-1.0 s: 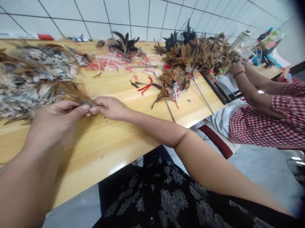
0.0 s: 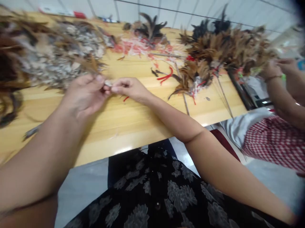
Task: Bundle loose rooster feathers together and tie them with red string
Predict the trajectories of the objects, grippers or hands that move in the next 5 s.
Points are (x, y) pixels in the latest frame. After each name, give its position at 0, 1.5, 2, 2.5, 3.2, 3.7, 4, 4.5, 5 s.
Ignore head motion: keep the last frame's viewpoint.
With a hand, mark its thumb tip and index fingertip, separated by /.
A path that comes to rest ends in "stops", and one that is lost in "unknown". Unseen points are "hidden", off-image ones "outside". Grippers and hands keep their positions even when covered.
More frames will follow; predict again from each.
small bunch of brown rooster feathers: (97, 72) (107, 73) (129, 55) (131, 52) (122, 61) (129, 56) (129, 54) (124, 54) (114, 64)
left hand: (120, 81)/(101, 84) (123, 84)/(114, 86) (94, 51)/(92, 49) (104, 53)/(105, 53) (123, 69)/(113, 71) (94, 49)/(89, 48) unknown
right hand: (95, 93)/(111, 92) (107, 89)/(116, 93) (122, 67)/(127, 72) (118, 57)/(124, 70) (101, 69)/(115, 81) (111, 61)/(124, 73) (112, 59)/(125, 71) (104, 57)/(119, 74) (103, 78)/(115, 86)

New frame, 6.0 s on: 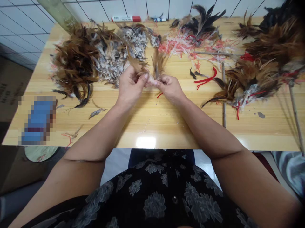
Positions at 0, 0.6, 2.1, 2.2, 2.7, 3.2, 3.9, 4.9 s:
small bunch of brown rooster feathers: (157, 66) (160, 64) (141, 68) (141, 68) (142, 68) (149, 71) (146, 72) (146, 70)
left hand: (153, 70)/(143, 72) (154, 73)/(142, 75) (154, 71)/(143, 79) (155, 72)/(144, 80) (157, 74)/(145, 81) (158, 83)/(146, 87) (162, 86)/(152, 87) (153, 89)/(150, 86)
right hand: (139, 81)/(156, 85) (145, 75)/(154, 83) (142, 85)/(152, 86) (141, 85)/(152, 86) (140, 84)/(152, 85) (140, 90)/(149, 88) (140, 89)/(150, 92) (141, 90)/(151, 92)

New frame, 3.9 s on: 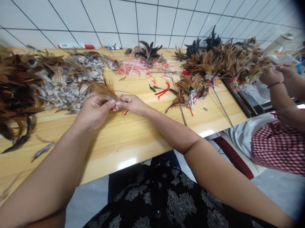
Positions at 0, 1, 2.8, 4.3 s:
small bunch of brown rooster feathers: (106, 92) (105, 90) (131, 72) (110, 86)
left hand: (125, 102)/(116, 104) (117, 105)/(114, 103) (82, 91)/(77, 92) (121, 93)/(107, 99)
right hand: (104, 109)/(116, 109) (104, 109)/(117, 109) (128, 78)/(130, 91) (103, 97)/(114, 105)

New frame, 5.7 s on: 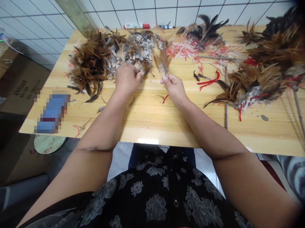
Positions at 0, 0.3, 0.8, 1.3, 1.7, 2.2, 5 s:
small bunch of brown rooster feathers: (162, 63) (162, 64) (162, 64) (158, 68) (157, 70) (154, 71) (144, 71)
left hand: (146, 71)/(135, 74) (149, 74)/(138, 74) (159, 71)/(146, 77) (163, 78)/(154, 81) (165, 83)/(154, 85) (163, 83)/(153, 82) (159, 69)/(149, 75)
right hand: (156, 73)/(161, 84) (155, 73)/(161, 84) (154, 71)/(160, 84) (151, 75)/(158, 86) (150, 78)/(159, 87) (150, 80)/(159, 89) (147, 86)/(155, 87)

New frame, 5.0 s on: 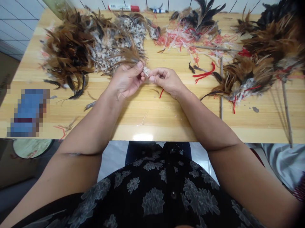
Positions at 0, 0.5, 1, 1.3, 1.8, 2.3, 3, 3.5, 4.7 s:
small bunch of brown rooster feathers: (135, 61) (139, 60) (143, 63) (149, 63) (159, 51) (160, 51) (158, 54) (162, 53) (145, 72)
left hand: (152, 59)/(141, 67) (155, 63)/(144, 69) (159, 71)/(146, 78) (158, 70)/(146, 74) (162, 77)/(150, 79) (160, 76)/(150, 79) (161, 72)/(147, 80) (163, 74)/(151, 78) (161, 84)/(149, 82)
right hand: (140, 79)/(149, 80) (137, 75)/(150, 79) (140, 78)/(150, 84) (139, 75)/(151, 81) (145, 59)/(154, 74) (146, 58)/(154, 73) (140, 65)/(154, 75) (145, 56)/(156, 73) (136, 87)/(148, 89)

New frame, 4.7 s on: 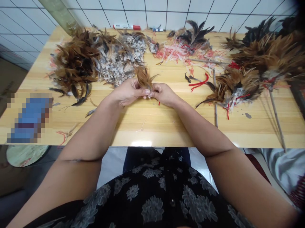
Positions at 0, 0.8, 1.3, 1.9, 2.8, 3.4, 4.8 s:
small bunch of brown rooster feathers: (145, 81) (136, 72) (136, 70) (136, 71) (137, 72) (138, 71) (141, 73)
left hand: (159, 92)/(148, 90) (150, 77)/(143, 81) (148, 73)/(140, 78) (149, 73)/(140, 78) (154, 76)/(142, 81) (155, 78)/(142, 81) (153, 84)/(146, 87)

